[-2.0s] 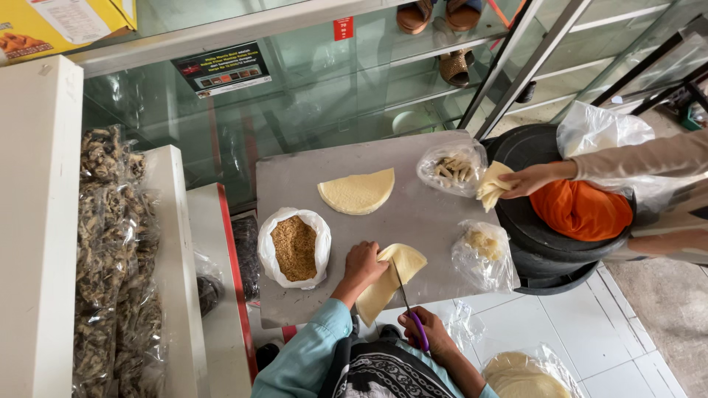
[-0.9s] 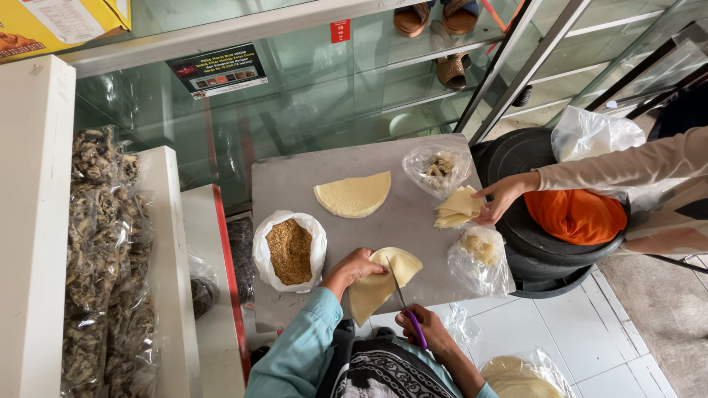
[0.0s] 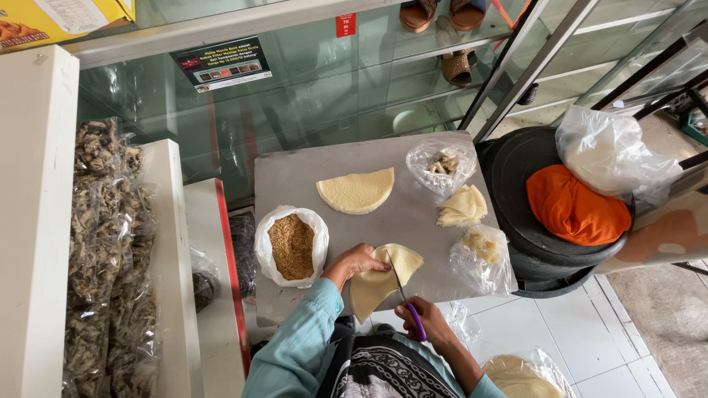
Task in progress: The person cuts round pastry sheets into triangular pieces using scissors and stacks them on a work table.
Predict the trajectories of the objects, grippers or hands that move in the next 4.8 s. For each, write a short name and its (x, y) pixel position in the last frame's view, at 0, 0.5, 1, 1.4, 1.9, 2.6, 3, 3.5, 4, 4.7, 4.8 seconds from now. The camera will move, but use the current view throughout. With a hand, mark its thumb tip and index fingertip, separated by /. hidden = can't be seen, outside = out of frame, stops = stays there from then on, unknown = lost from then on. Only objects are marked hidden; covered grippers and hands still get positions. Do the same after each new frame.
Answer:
purple-handled scissors: (406, 303) (406, 300) (404, 292) (402, 286) (411, 282) (401, 255) (400, 264) (410, 317) (425, 352) (415, 337) (415, 336)
stack of pale pastry sheets: (383, 280) (384, 279) (383, 278) (381, 278) (374, 284) (374, 286) (363, 283) (364, 281) (365, 283) (368, 271) (369, 278)
left hand: (388, 269)/(384, 260) (388, 257)/(386, 259) (389, 259)/(388, 259) (388, 259)/(389, 257) (384, 260)/(386, 258) (381, 278)/(377, 262) (361, 277)/(357, 270) (355, 269)/(348, 274) (359, 279)/(353, 273) (362, 266)/(365, 256) (368, 276)/(365, 268)
right hand: (398, 307)/(401, 312) (397, 304)/(400, 311) (393, 296)/(398, 304) (391, 289)/(395, 297) (402, 291)/(404, 287) (386, 266)/(396, 248) (384, 271)/(395, 257) (409, 327)/(406, 321) (423, 363)/(423, 363) (420, 344)/(409, 345) (416, 342)/(407, 345)

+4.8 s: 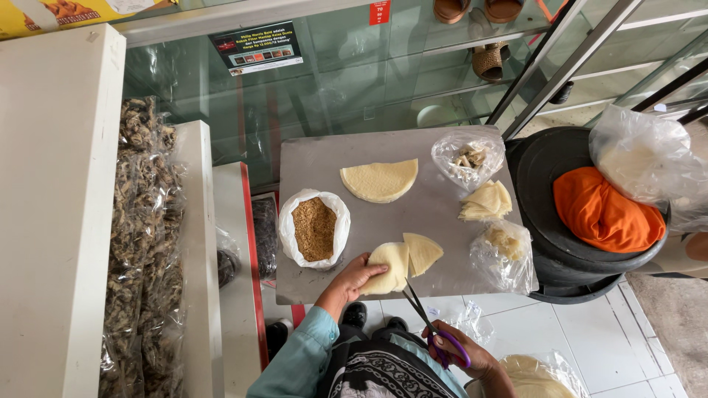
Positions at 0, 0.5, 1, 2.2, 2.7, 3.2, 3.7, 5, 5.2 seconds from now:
purple-handled scissors: (433, 328) (437, 339) (429, 323) (421, 319) (419, 319) (415, 313) (415, 316) (407, 312) (399, 306)
stack of pale pastry sheets: (388, 269) (385, 269) (387, 276) (383, 280) stops
left hand: (388, 266)/(385, 258) (383, 276)/(378, 265) (383, 287)/(382, 268) (378, 296)/(367, 261) (378, 294)/(370, 272) (377, 292)/(370, 271) (377, 290)/(370, 273) (374, 279)/(372, 278) (373, 279)/(372, 278)
right hand: (434, 333)/(424, 336) (435, 349)/(429, 348) (429, 331)/(422, 331) (417, 334)/(416, 327) (416, 338)/(417, 329) (410, 326)/(411, 322) (411, 333)/(414, 327) (394, 317)/(399, 314) (393, 318)/(400, 318)

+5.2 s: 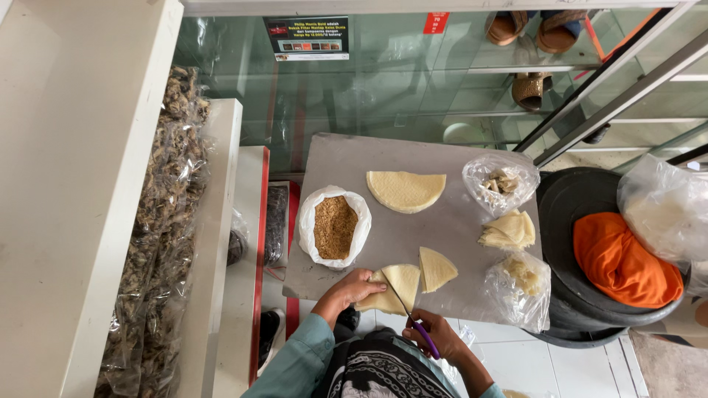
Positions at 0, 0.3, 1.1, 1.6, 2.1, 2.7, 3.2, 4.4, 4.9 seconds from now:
purple-handled scissors: (410, 318) (408, 317) (417, 329) (472, 332) (482, 334) (495, 341) (504, 348) (522, 393) (518, 381)
stack of pale pastry sheets: (392, 290) (391, 290) (367, 313) (407, 287) (413, 287) (440, 280) (438, 280) (517, 239) (475, 275)
left hand: (386, 286)/(384, 286) (386, 288)/(384, 286) (373, 305)/(372, 302) (411, 284)/(412, 266) (414, 289)/(403, 262) (442, 277)/(448, 263) (438, 282)/(438, 261) (508, 252)/(516, 238) (475, 276)/(481, 262)
right hand: (403, 330)/(409, 330) (400, 326)/(405, 325) (410, 340)/(413, 339) (462, 337)/(461, 334) (469, 336)/(470, 331) (479, 342)/(482, 336) (488, 347)/(493, 343) (504, 386)/(511, 385) (500, 375)/(507, 375)

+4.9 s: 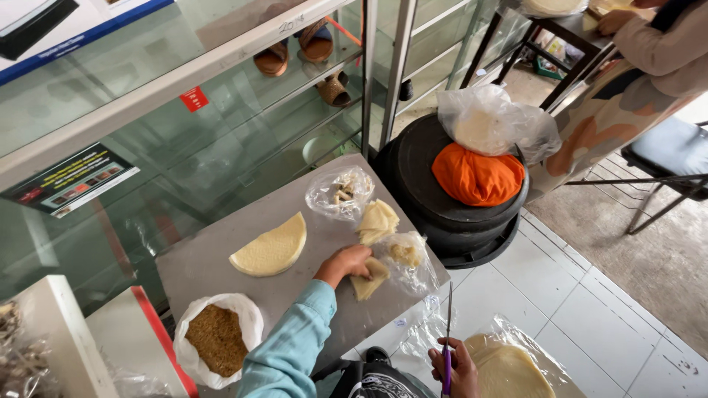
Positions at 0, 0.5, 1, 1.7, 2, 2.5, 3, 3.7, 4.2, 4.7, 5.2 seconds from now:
purple-handled scissors: (448, 345) (441, 340) (421, 327) (402, 325) (390, 331) (371, 372) (356, 393) (326, 388) (329, 385) (322, 381) (319, 373)
stack of pale pastry sheets: (272, 249) (285, 246) (279, 247) (283, 246) (296, 272) (301, 326) (298, 320) stops
left hand: (369, 280)/(369, 262) (272, 239)/(253, 226) (263, 257)/(245, 249) (272, 251)/(264, 237) (296, 278)/(287, 278) (276, 349)/(270, 338) (280, 354)/(276, 347) (290, 360)/(283, 352) stops
right hand: (432, 352)/(439, 345) (426, 348)/(433, 338) (406, 339)/(414, 328) (389, 337)/(396, 326) (376, 344)/(384, 330) (370, 391)/(372, 384) outside outside (320, 397)/(328, 397) (315, 392)/(322, 393) (314, 387)/(324, 389)

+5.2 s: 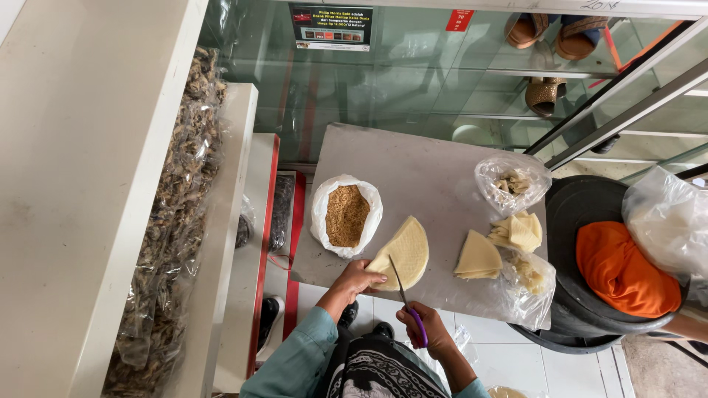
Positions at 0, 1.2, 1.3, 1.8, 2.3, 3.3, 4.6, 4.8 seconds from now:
purple-handled scissors: (406, 305) (403, 303) (403, 303) (403, 295) (403, 290) (421, 314) (475, 333) (483, 335)
stack of pale pastry sheets: (402, 256) (401, 260) (401, 260) (402, 260) (400, 259) (404, 256) (426, 256) (443, 271)
small triangular pastry wedge: hidden hidden hidden hidden hidden (365, 262) (359, 275) (359, 275)
left hand: (385, 278)/(382, 269) (383, 262)/(381, 265) (383, 263)/(381, 266) (383, 263)/(383, 262) (383, 263)/(382, 263) (369, 268)/(364, 250) (425, 250)/(424, 236) (442, 265)/(444, 253)
right hand: (397, 310)/(399, 318) (393, 308)/(396, 314) (394, 309)/(396, 315) (394, 299)/(396, 306) (393, 294)/(398, 301) (417, 324)/(414, 323) (462, 337)/(461, 329) (469, 338)/(469, 330)

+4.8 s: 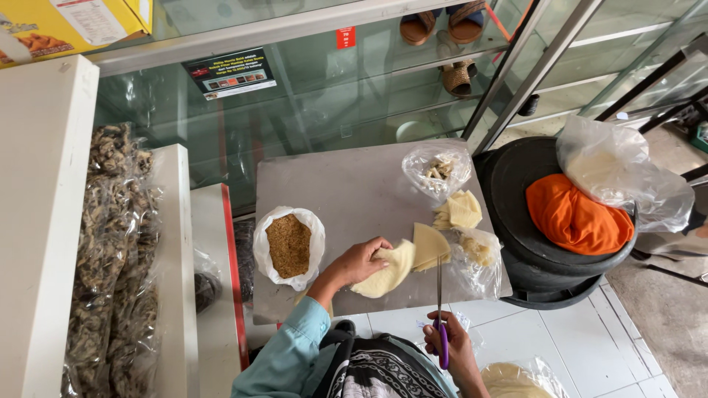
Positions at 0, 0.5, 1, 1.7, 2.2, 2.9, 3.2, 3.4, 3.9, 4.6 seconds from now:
purple-handled scissors: (440, 320) (427, 334) (418, 329) (402, 323) (392, 312) (388, 315) (381, 304) stops
stack of pale pastry sheets: (386, 270) (384, 267) (380, 266) (371, 264) stops
left hand: (386, 264)/(386, 252) (373, 253)/(362, 234) (372, 275)/(348, 253) (367, 278)/(346, 270) (364, 277)/(347, 266) (366, 275)/(345, 262) (365, 273)/(346, 263) (365, 273)/(345, 263) (365, 273)/(346, 262) (365, 272)/(351, 266)
right hand: (428, 326)/(428, 318) (419, 343)/(421, 345) (413, 332)/(415, 342) (394, 327)/(397, 336) (385, 313)/(386, 322) (378, 318)/(382, 325) (372, 307)/(378, 317) (373, 306)/(379, 319) (373, 307)/(379, 318) (375, 303)/(378, 312)

